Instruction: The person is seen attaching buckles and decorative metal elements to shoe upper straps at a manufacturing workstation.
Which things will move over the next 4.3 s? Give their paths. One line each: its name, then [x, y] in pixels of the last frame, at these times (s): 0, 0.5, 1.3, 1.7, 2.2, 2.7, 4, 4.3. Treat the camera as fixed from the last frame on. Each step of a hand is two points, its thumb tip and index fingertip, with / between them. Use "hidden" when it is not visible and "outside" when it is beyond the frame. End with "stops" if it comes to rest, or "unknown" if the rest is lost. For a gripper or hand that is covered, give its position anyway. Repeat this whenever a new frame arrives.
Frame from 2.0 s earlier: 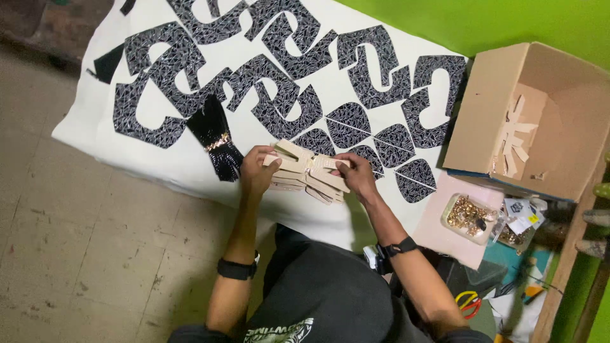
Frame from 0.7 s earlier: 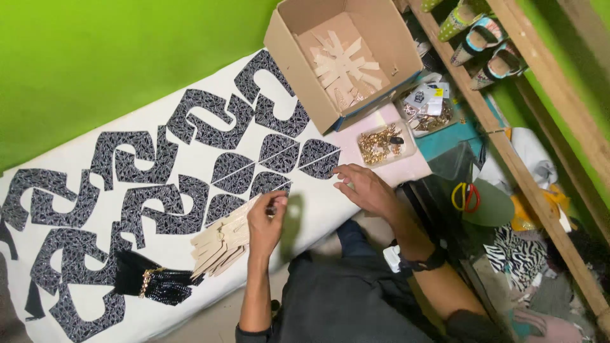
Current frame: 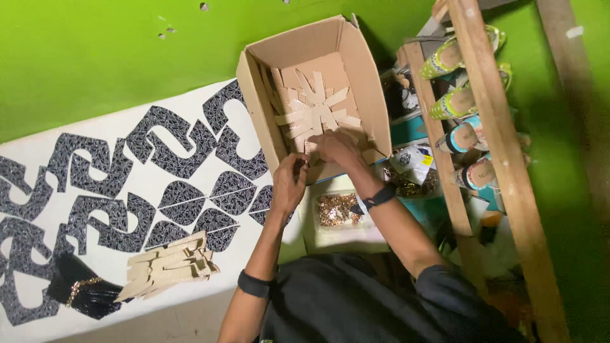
beige H-shaped shoe strap: [319, 109] [304, 117] [291, 230] [291, 228] [297, 214] [292, 214] [298, 213] [293, 214]
left hand: [303, 166]/[305, 158] [296, 170]/[295, 166] [284, 253]/[283, 239] [286, 255]/[284, 229] [293, 234]/[292, 225] [289, 235]/[287, 229] [296, 232]/[292, 221] [290, 232]/[286, 221]
right hand: [323, 150]/[313, 139] [314, 137]/[309, 138] [348, 257]/[342, 249] [341, 226]/[340, 204] [348, 220]/[342, 213] [343, 224]/[338, 214] [347, 218]/[340, 211] [352, 220]/[355, 217]

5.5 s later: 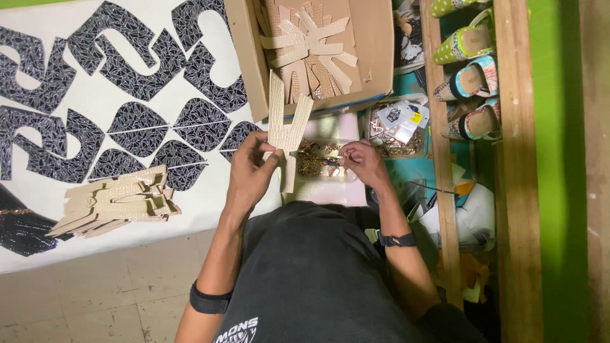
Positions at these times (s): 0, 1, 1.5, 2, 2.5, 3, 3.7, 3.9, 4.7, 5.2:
beige H-shaped shoe strap: [285, 139] [289, 139] [289, 141] [288, 142] [299, 140] [320, 168] [301, 202] [303, 203] [306, 206] [306, 211]
small gold buckle: [341, 158] [334, 160] [335, 160] [333, 158] [357, 141] [366, 195] [322, 213] stops
left hand: [280, 153]/[277, 141] [283, 153]/[281, 142] [284, 156]/[281, 143] [284, 157]/[280, 145] [294, 152]/[291, 135] [306, 193]/[295, 151] [288, 228]/[275, 188] [288, 231]/[276, 190] [287, 237]/[282, 196] [283, 244]/[287, 203]
right hand: [341, 161]/[342, 152] [331, 170]/[333, 156] [331, 168]/[336, 157] [334, 161]/[335, 156] [360, 151]/[354, 131] [369, 205]/[373, 175] [322, 220]/[346, 207] [323, 218]/[350, 203] [327, 212]/[343, 206] [329, 213]/[343, 212]

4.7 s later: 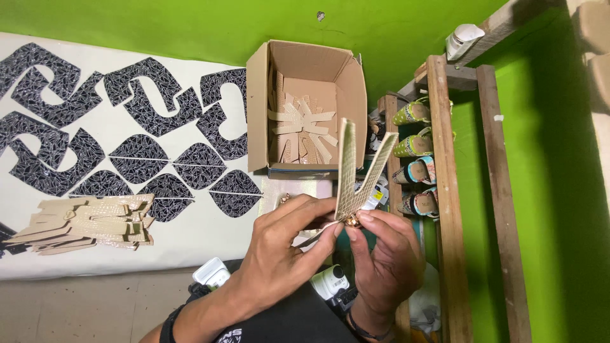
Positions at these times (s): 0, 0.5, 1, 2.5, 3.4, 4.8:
beige H-shaped shoe strap: [345, 213] [346, 216] [353, 224] [362, 276] [353, 287] [345, 235]
left hand: [334, 229]/[336, 202] [333, 232]/[341, 205] [334, 233]/[347, 211] [347, 291]/[355, 286] [336, 282]/[348, 282] [334, 250]/[344, 227]
right hand: [350, 226]/[368, 216] [352, 226]/[367, 220] [358, 227]/[371, 228] [382, 307]/[392, 295] [364, 296]/[376, 281] [403, 257]/[435, 248]

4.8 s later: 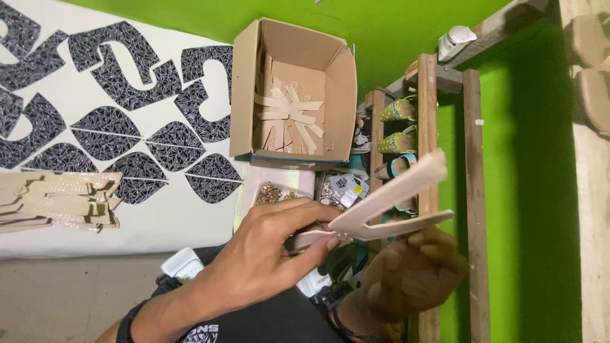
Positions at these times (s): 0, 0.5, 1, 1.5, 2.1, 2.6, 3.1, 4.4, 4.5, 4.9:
beige H-shaped shoe strap: [341, 229] [346, 243] [345, 252] [344, 246] [343, 245] [345, 241] [307, 208] [59, 261] [65, 247] [75, 210]
small gold buckle: hidden [350, 238] [343, 247] [345, 240] hidden hidden hidden outside outside [25, 220]
left hand: [330, 243]/[340, 220] [330, 253]/[338, 236] [328, 263]/[324, 256] [322, 258]/[323, 246] [328, 257]/[322, 248] [324, 254]/[320, 240] [264, 239]/[265, 225] outside outside outside
right hand: [398, 253]/[429, 246] [356, 249]/[359, 233] [349, 253]/[354, 239] [351, 249]/[351, 233] [347, 252]/[363, 250] [357, 250]/[359, 231] [242, 281]/[250, 251] [18, 263]/[20, 257] [31, 248]/[31, 244] [50, 211]/[59, 205]

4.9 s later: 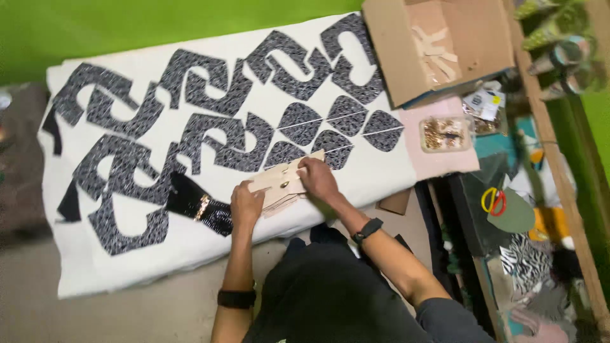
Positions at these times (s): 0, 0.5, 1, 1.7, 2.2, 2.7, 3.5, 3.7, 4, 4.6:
beige H-shaped shoe strap: [431, 46] [431, 46] [431, 46] [431, 46] [431, 46] [492, 17] [471, 91] [471, 95] [472, 98] [485, 86]
dark oval ornament: [447, 133] [447, 133] [447, 133] [447, 133] [447, 133] [447, 133] [447, 133] [447, 133] [447, 133] [463, 129]
left hand: [262, 192]/[250, 181] [275, 208]/[267, 191] [363, 154]/[357, 148] [458, 63]/[455, 53] [443, 65]/[440, 57] [470, 56]/[461, 55] [475, 98]/[465, 93] [476, 104]/[466, 95] [477, 107]/[466, 100] [488, 95]/[481, 87]
right hand: [299, 172]/[300, 167] [309, 193]/[303, 182] [408, 160]/[406, 151] [477, 47]/[473, 44] [415, 61]/[408, 57] [491, 25]/[493, 17] [479, 127]/[470, 120] [468, 129]/[463, 128] [474, 123]/[466, 117] [477, 126]/[479, 120]

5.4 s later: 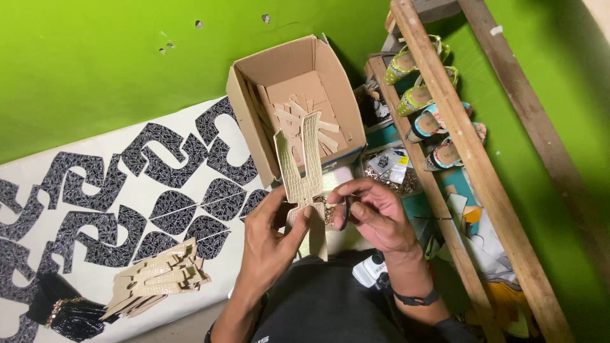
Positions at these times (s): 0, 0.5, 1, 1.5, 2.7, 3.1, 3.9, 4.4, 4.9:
beige H-shaped shoe strap: [305, 192] [270, 192] [269, 192] [268, 189] [273, 191] [273, 191] [275, 192] [276, 194] [278, 199]
left hand: [307, 209]/[299, 189] [272, 206]/[268, 190] [271, 206]/[266, 188] [270, 202]/[267, 187] [274, 204]/[271, 187] [275, 205]/[272, 188] [276, 205]/[273, 190] stops
right hand: [357, 210]/[346, 193] [337, 216]/[329, 206] [336, 213]/[332, 208] [323, 215]/[317, 205] [326, 218]/[318, 210] [328, 218]/[321, 209] [333, 214]/[330, 209] [336, 211]/[332, 203] [334, 219]/[330, 208]

